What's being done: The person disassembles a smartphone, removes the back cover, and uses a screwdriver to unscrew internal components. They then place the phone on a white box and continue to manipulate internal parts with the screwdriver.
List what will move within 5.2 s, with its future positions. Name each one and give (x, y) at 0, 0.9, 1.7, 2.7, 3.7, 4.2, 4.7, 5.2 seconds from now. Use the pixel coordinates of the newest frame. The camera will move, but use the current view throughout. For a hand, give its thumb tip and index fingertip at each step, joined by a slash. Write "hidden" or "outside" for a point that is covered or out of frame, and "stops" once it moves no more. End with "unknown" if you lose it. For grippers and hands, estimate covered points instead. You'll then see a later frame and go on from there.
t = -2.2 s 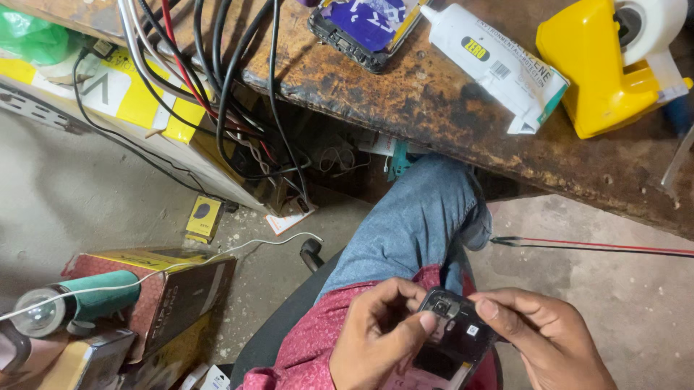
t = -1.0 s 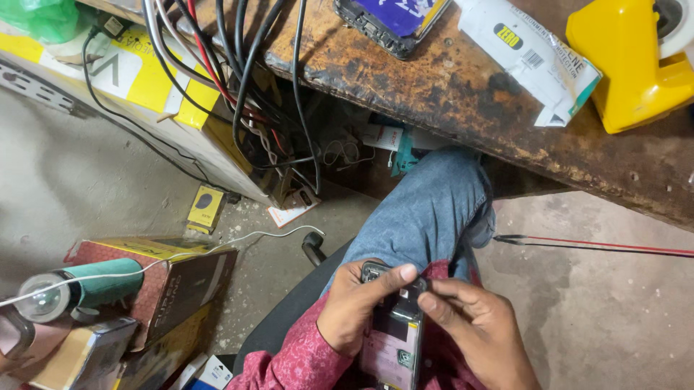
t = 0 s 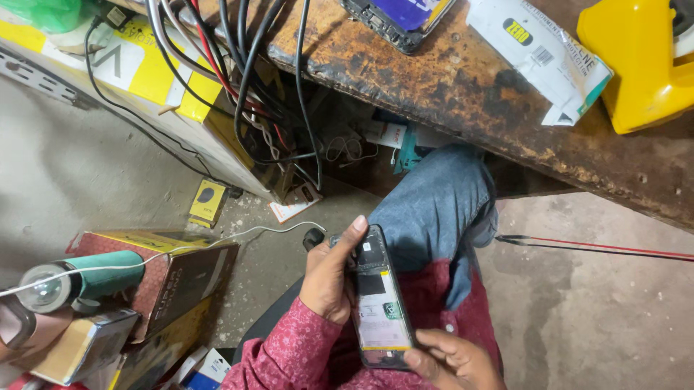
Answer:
smartphone with exposed back: (377, 301) (421, 297) (444, 310) (487, 299) (373, 227) (375, 227) (448, 288) (439, 289)
left hand: (359, 226)/(370, 244) (427, 304)/(416, 246) (444, 342)/(433, 299) (457, 344)/(456, 258) (366, 249)/(329, 180) (373, 255)/(331, 186) (380, 283)/(379, 241) (379, 280)/(384, 235)
right hand: (414, 355)/(405, 335) (507, 328)/(481, 289) (499, 327)/(500, 287) (561, 302)/(569, 254) (457, 312)/(488, 286) (459, 308)/(488, 289) (533, 311)/(520, 290) (521, 284)/(496, 284)

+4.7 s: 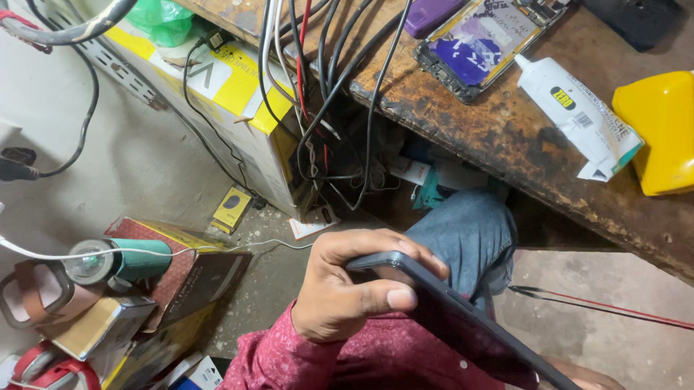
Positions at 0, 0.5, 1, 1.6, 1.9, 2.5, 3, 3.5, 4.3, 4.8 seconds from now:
smartphone with exposed back: (461, 325) (451, 326) (435, 309) (455, 264) (426, 204) (365, 214) (381, 222) (418, 200) (405, 189) (410, 191)
white and teal glue tube: (578, 115) (578, 115) (578, 115) (578, 115) (578, 115) (555, 127) outside outside outside outside
left hand: (405, 302)/(409, 262) (406, 299)/(414, 257) (430, 306)/(423, 233) (453, 340)/(454, 270) (439, 230)/(426, 186) (377, 231)/(358, 193) (390, 235)/(374, 196) (427, 216)/(417, 174) (412, 204)/(405, 160) (417, 208)/(410, 169)
right hand: (543, 366)/(531, 343) (532, 337)/(505, 334) (460, 354)/(471, 333) (483, 371)/(498, 354) (424, 301)/(431, 285) (514, 171)/(580, 119) outside outside (556, 165)/(687, 72) (636, 98)/outside

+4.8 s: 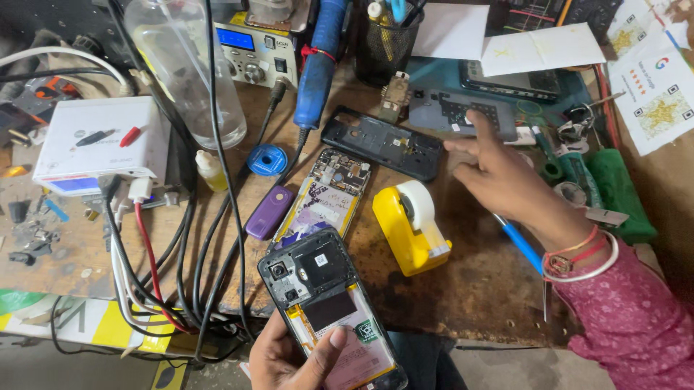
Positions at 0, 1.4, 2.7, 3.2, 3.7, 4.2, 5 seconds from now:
smartphone with exposed back: (331, 314) (367, 324) (401, 353) (426, 361) (440, 359) (434, 349) (363, 352)
left hand: (341, 331)/(323, 290) (371, 334)/(364, 296) (384, 345)/(402, 325) (411, 350)/(426, 345) (423, 352)/(425, 365) (418, 338)/(421, 356) (346, 345)/(358, 323)
right hand: (460, 170)/(473, 113) (478, 167)/(459, 143) (520, 297)/(555, 306) (485, 350)/(496, 335) (456, 362)/(477, 361) (464, 343)/(480, 356) (604, 313)/(616, 301)

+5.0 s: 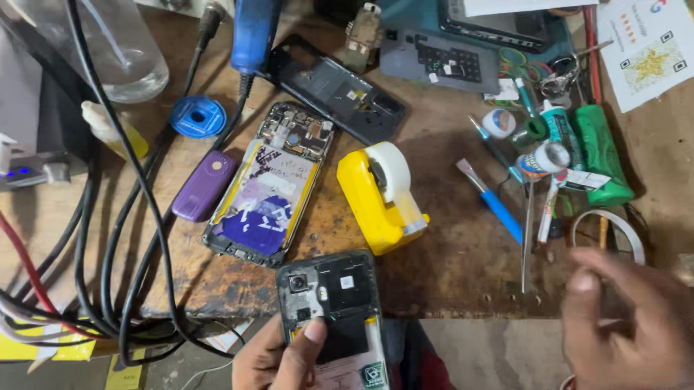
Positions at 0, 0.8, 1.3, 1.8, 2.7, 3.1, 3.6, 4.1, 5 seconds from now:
smartphone with exposed back: (334, 330) (318, 320) (345, 324) (351, 323) (364, 316) (370, 316) stops
teal and white screwdriver: hidden hidden hidden (577, 26) (522, 290) (480, 297) (477, 296) (472, 301) (469, 309)
left hand: (316, 325)/(328, 300) (297, 318)/(304, 295) (326, 304)/(338, 292) (332, 307)/(345, 293) (345, 310)/(359, 292) (350, 303)/(366, 289) (353, 302)/(369, 296) (357, 300)/(370, 293) (360, 301)/(370, 290)
right hand: (575, 280)/(587, 267) (573, 204)/(585, 183) (507, 102)/(524, 100) (530, 69)/(541, 63) (481, 279)/(486, 261) (425, 299)/(435, 280) (422, 300)/(430, 275) (417, 300)/(426, 276) (421, 309)/(426, 285)

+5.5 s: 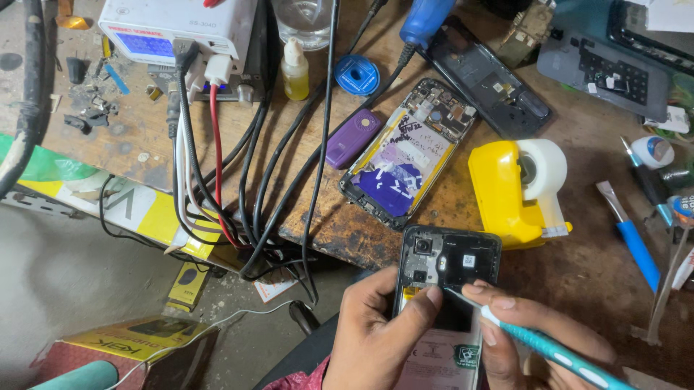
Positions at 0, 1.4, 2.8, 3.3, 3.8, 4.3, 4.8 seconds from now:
smartphone with exposed back: (445, 311) (454, 308) (431, 317) (369, 289) (343, 263) (355, 257) (376, 259)
teal and white screwdriver: (542, 344) (530, 339) (491, 314) (413, 309) (406, 318) (456, 269) outside
left hand: (434, 295)/(447, 287) (447, 292)/(455, 285) (426, 290)/(437, 282) (355, 281)/(367, 263) (318, 282)/(330, 256) (337, 260)/(343, 238) (380, 275)/(370, 229)
right hand: (499, 321)/(513, 298) (500, 325)/(510, 294) (465, 340)/(549, 336) (415, 364)/(404, 299) (405, 331)/(412, 276) (445, 323)/(473, 277) outside

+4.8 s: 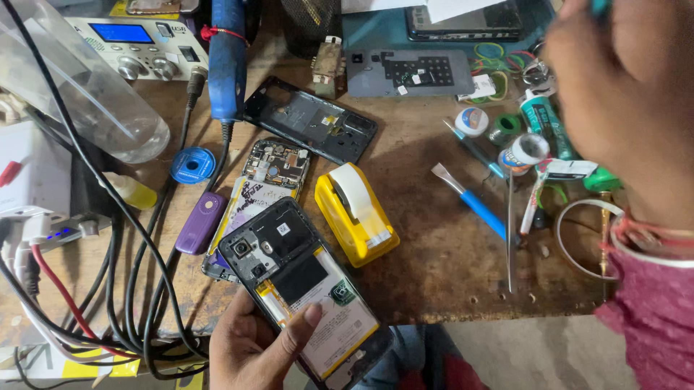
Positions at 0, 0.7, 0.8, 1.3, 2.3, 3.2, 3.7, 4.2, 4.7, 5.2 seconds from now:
smartphone with exposed back: (306, 295) (320, 291) (322, 291) (325, 290) (322, 268) (322, 264) (318, 264) (339, 289) (328, 287) (336, 286)
yellow tape dispenser: (356, 214) (356, 214) (356, 214) (356, 214) (356, 214) (393, 111) (407, 105) (426, 103) stops
teal and white screwdriver: (599, 9) (431, 25) (432, 23) (454, 2) (461, 186) (409, 2) (384, 64) (481, 129) outside outside
grey phone back cover: (410, 73) (411, 73) (412, 73) (419, 65) (434, 223) (451, 249) stops
left hand: (310, 309)/(296, 268) (326, 304)/(310, 263) (327, 304)/(312, 262) (330, 301)/(318, 263) (323, 272)/(318, 240) (320, 272)/(312, 241) (315, 270)/(310, 243) (334, 294)/(325, 256) (338, 307)/(319, 265) (347, 307)/(325, 262)
right hand: (549, 43)/(553, 49) (437, 104)/(441, 37) (442, 103)/(446, 38) (446, 102)/(468, 32) (428, 255)/(482, 192) (378, 106)/(440, 13) (416, 103)/(407, 50) (461, 176)/(482, 114) outside (487, 18)/outside

